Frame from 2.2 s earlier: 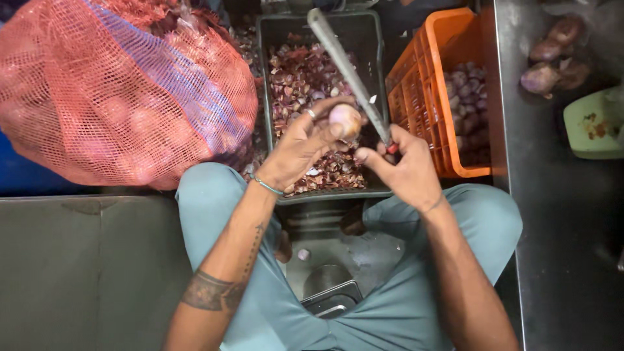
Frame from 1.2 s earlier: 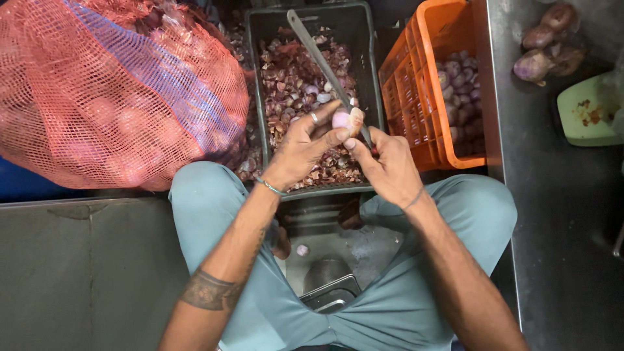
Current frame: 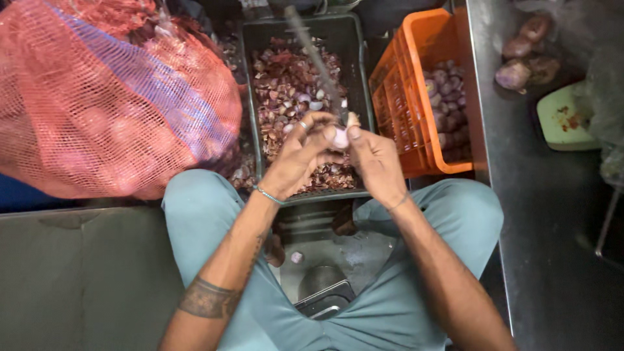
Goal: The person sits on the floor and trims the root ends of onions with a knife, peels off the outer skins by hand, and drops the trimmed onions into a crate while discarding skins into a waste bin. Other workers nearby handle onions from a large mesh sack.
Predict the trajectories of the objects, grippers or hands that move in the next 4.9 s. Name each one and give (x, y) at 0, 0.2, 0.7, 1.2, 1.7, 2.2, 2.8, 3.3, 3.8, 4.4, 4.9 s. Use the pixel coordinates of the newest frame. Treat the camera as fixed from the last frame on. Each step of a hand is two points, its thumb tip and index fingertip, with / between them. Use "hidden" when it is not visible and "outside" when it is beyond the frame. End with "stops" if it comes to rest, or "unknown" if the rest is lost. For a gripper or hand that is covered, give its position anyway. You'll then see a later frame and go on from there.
long knife with red handle: (330, 83) (345, 74) (342, 73) (365, 75) (351, 76) (322, 90) (317, 96) (261, 93) (326, 86) (336, 95) (319, 105)
pale purple onion: (338, 137) (347, 143) (337, 135) (342, 136) (324, 126) (336, 138) (336, 134) (289, 127) (325, 130) (329, 130) (334, 138)
left hand: (331, 133)/(331, 123) (336, 139)/(338, 139) (321, 123)/(340, 112) (333, 134)/(341, 131) (325, 129)/(332, 106) (330, 150)/(342, 124) (333, 144)/(339, 118) (283, 136)/(289, 114) (313, 134)/(311, 119) (330, 152)/(330, 111) (328, 155)/(336, 122)
right hand: (356, 128)/(357, 159) (367, 126)/(365, 156) (365, 123)/(355, 146) (376, 116)/(372, 149) (350, 139)/(368, 140) (335, 161)/(357, 152) (336, 153)/(350, 157) (309, 143)/(303, 137) (350, 129)/(347, 141) (343, 148)/(369, 147) (339, 156)/(363, 150)

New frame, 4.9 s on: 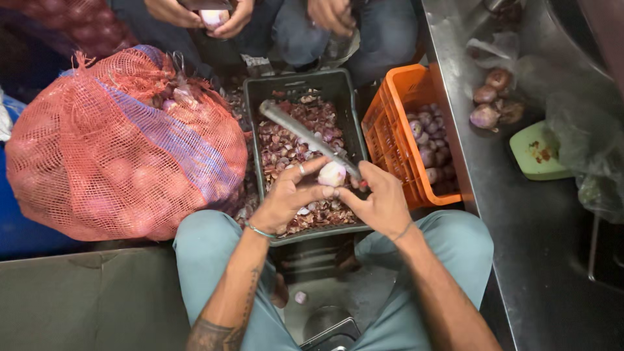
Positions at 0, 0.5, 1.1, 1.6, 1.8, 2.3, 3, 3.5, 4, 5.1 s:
long knife with red handle: (317, 145) (327, 138) (344, 131) (315, 145) (351, 132) (361, 122) (357, 130) (360, 133) (327, 163) (333, 163)
pale purple onion: (332, 175) (334, 172) (327, 166) (332, 176) (333, 173) (329, 167) (333, 169) (329, 164) (358, 166) hidden
left hand: (327, 190)/(334, 160) (330, 188)/(333, 155) (333, 186)/(325, 152) (335, 185)/(336, 167) (328, 180)/(334, 162) (331, 176)/(325, 157) (327, 173)/(326, 161) (322, 169)/(329, 162) (355, 178)/(353, 153) (345, 211)/(314, 186)
right hand: (338, 191)/(360, 184) (351, 173)/(356, 192) (358, 170)/(362, 183) (343, 184)/(348, 168) (353, 179)/(350, 163) (340, 177)/(342, 160) (342, 178)/(340, 162) (346, 176)/(349, 165) (328, 186)/(330, 166) (335, 168)/(316, 179)

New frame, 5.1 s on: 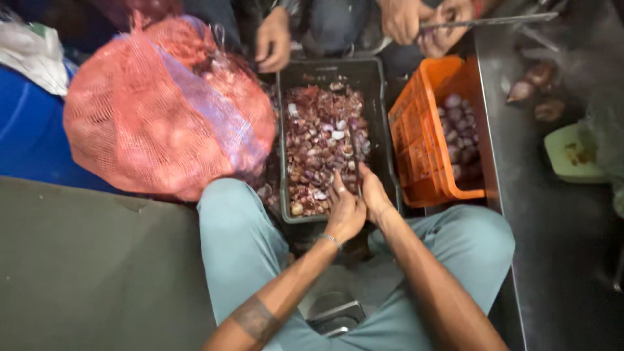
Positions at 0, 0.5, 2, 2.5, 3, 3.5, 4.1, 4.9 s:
long knife with red handle: (355, 151) (354, 178) (369, 124) (374, 122) (372, 127) (384, 137) (362, 163) (364, 158)
dark plastic bin of onion skins: (335, 138) (334, 139) (333, 136) (330, 161) (330, 156) (325, 159) stops
left hand: (362, 200)/(334, 173) (351, 239)/(341, 208) (342, 222)/(327, 216) (339, 254)/(332, 244) (339, 252)/(333, 243) (330, 220)/(325, 217) (344, 209)/(335, 198) (333, 201)/(332, 211)
right hand: (357, 157)/(337, 165) (376, 199)/(389, 202) (413, 192)/(391, 186) (410, 178)/(388, 174) (412, 176)/(385, 173) (415, 186)/(393, 183) (401, 213)/(392, 197) (401, 210)/(393, 199)

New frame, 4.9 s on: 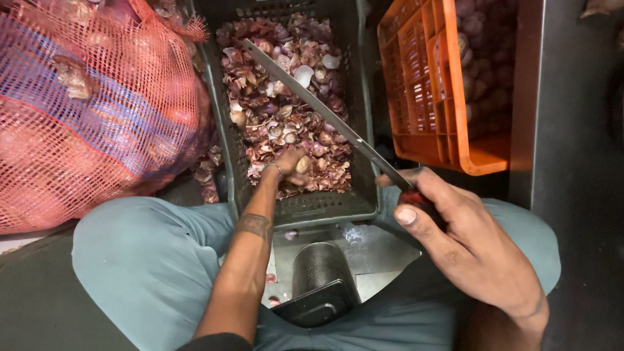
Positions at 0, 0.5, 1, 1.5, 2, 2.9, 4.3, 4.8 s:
long knife with red handle: (341, 129) (339, 130) (347, 122) (350, 116) (337, 125) (331, 86) (317, 66) (318, 70)
pinkish purple onion: hidden hidden hidden hidden hidden (311, 112) (338, 124) (337, 122)
small brown onion: (302, 165) hidden hidden hidden hidden (288, 134) (306, 143) (302, 139)
left hand: (311, 146)/(311, 157) (324, 171)/(325, 165) (323, 179)/(320, 176) (319, 150)/(319, 142) (331, 141)/(315, 145) (306, 119)/(315, 93) (324, 140)/(336, 96) (325, 143)/(336, 96)
right hand: (393, 208)/(382, 185) (394, 214)/(385, 182) (400, 205)/(391, 178) (403, 207)/(394, 179) (391, 205)/(388, 174) (381, 142)/(367, 150) (334, 148)/(345, 146) (339, 143)/(347, 149)

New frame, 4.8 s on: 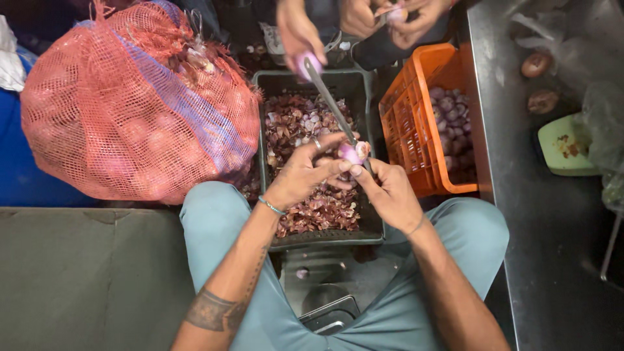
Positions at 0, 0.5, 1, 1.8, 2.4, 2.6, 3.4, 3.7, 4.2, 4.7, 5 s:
long knife with red handle: (340, 119) (339, 113) (342, 111) (356, 106) (344, 112) (346, 106) (339, 109) (336, 110) (337, 109) (344, 107) (328, 112)
pinkish purple onion: (352, 153) (349, 151) (351, 148) (338, 145) (348, 156) (348, 154) (348, 146) (349, 145) (339, 144) (334, 137) (342, 144)
small brown onion: (326, 165) (327, 164) (328, 163) (322, 164) (325, 166) (324, 165) (325, 158) (325, 157) (318, 154) (312, 151) (319, 156)
left hand: (343, 165)/(351, 137) (349, 164)/(347, 139) (354, 160)/(344, 132) (325, 140)/(339, 136) (338, 162)/(356, 145) (337, 160)/(354, 141) (337, 157)/(342, 130) (340, 157)/(343, 127) (333, 144)/(336, 135) (330, 150)/(327, 124) (342, 158)/(341, 126)
right hand: (354, 168)/(358, 177) (363, 153)/(367, 181) (368, 150)/(366, 179) (356, 159)/(376, 169) (344, 175)/(364, 172) (344, 174)/(365, 170) (349, 164)/(350, 167) (352, 161)/(350, 162) (365, 152)/(364, 175) (351, 162)/(379, 168) (348, 165)/(373, 167)

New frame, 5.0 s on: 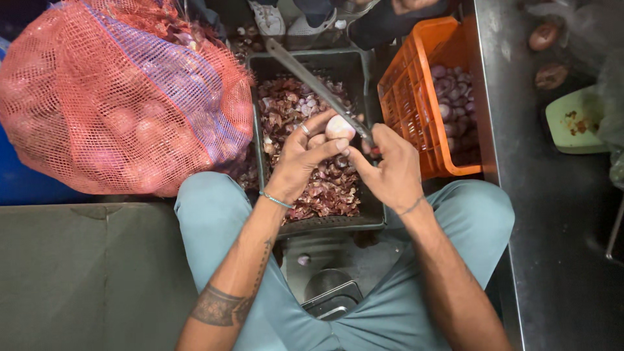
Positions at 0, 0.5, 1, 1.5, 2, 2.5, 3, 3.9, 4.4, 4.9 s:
long knife with red handle: (325, 96) (330, 91) (322, 98) (353, 73) (370, 78) (397, 91) (390, 100) (367, 95) (329, 156) (335, 165)
pinkish purple onion: (340, 129) (340, 122) (334, 122) (345, 135) (345, 150) (344, 139) (344, 139) (331, 135) (431, 133) hidden
small brown onion: (317, 142) (318, 143) (320, 144) (322, 144) (316, 151) (320, 152) (318, 144) hidden hidden (348, 138)
left hand: (341, 144)/(339, 110) (340, 134)/(337, 111) (337, 128)/(334, 107) (343, 145)/(343, 129) (343, 164)/(342, 136) (329, 140)/(344, 127) (335, 140)/(338, 125) (324, 136)/(328, 129) (435, 145)/(433, 121) (356, 129)/(362, 116)
right hand: (347, 151)/(373, 152) (345, 139)/(371, 146) (360, 134)/(369, 143) (360, 132)/(363, 122) (361, 153)/(354, 136) (357, 147)/(361, 132) (361, 143)/(360, 130) (352, 151)/(358, 133) (336, 155)/(355, 137) (333, 168)/(350, 169)

